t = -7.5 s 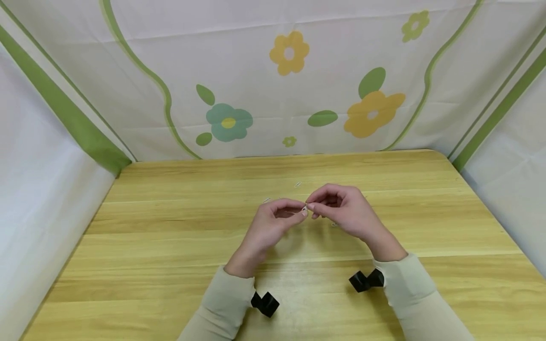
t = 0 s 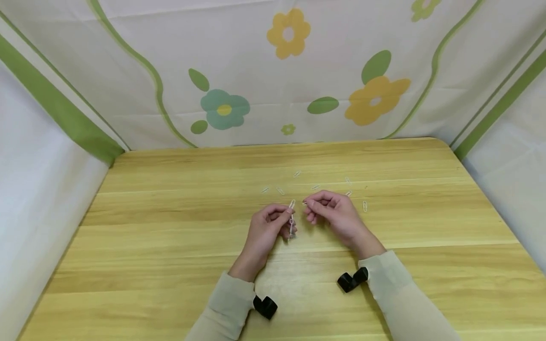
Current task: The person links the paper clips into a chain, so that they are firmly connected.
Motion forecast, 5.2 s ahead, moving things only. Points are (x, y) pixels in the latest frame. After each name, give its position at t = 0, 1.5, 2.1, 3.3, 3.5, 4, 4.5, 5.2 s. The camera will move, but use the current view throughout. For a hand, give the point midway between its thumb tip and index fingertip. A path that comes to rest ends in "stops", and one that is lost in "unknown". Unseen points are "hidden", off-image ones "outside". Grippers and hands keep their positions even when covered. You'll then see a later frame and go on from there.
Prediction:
white paper clip: (292, 205) (290, 199) (292, 193) (298, 199) (298, 199) (299, 200) stops
white paper clip: (305, 202) (307, 192) (307, 190) (303, 197) (305, 197) (307, 197) (304, 198) (302, 200)
right hand: (306, 204) (310, 192) (311, 188) (305, 196) (307, 195) (309, 195) (306, 195) (303, 200)

